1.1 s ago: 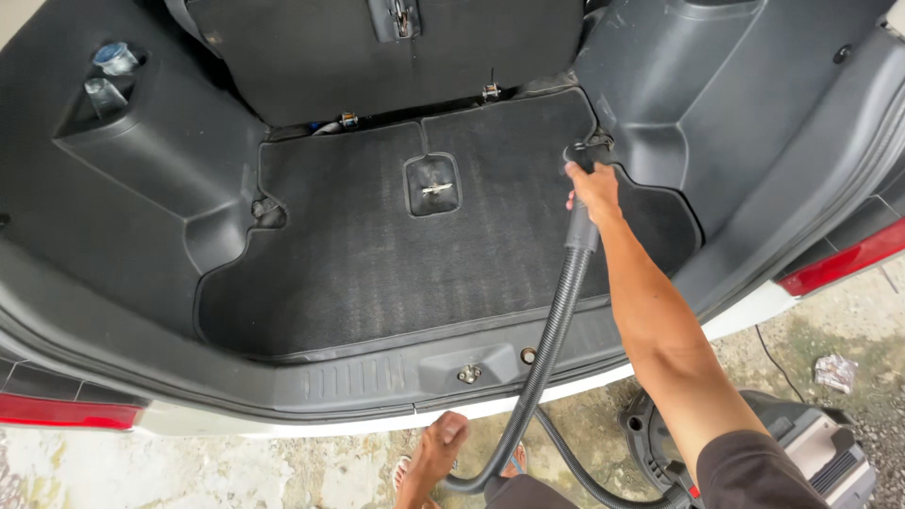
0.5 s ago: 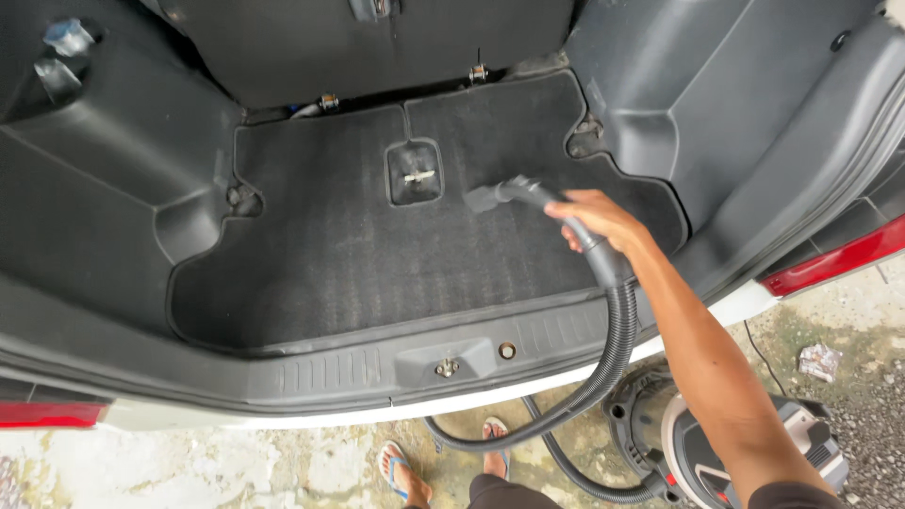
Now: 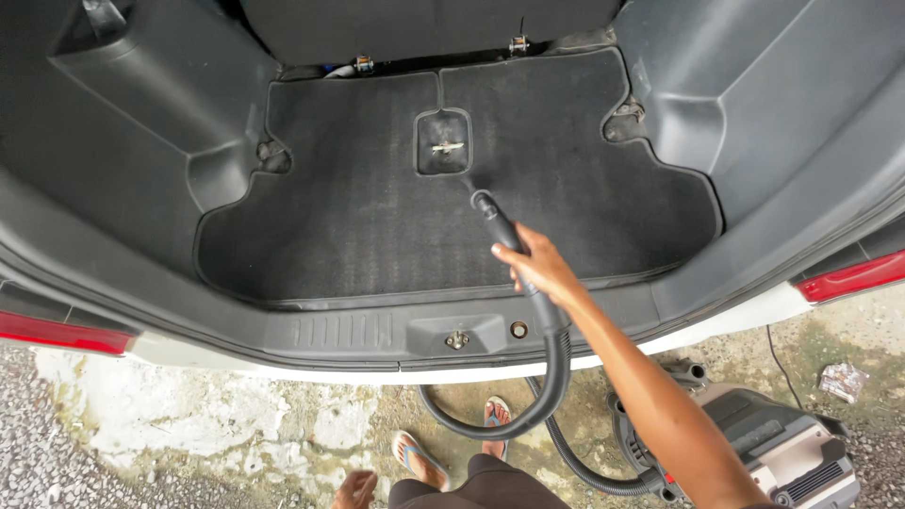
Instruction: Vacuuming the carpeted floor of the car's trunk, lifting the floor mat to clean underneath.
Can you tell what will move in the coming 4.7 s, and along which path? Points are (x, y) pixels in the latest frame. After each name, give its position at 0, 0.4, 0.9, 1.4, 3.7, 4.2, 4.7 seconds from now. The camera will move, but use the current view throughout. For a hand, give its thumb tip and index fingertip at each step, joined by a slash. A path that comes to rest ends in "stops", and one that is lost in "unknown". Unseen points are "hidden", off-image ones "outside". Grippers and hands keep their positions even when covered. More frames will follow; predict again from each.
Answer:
black vacuum hose with handle and crevice nozzle: (512, 243) (456, 361) (454, 453) (407, 496) outside hidden hidden
right hand: (497, 259)/(498, 244) (445, 385)/(448, 357) outside/(465, 503) outside (722, 492)/(715, 471) outside/(701, 504) outside

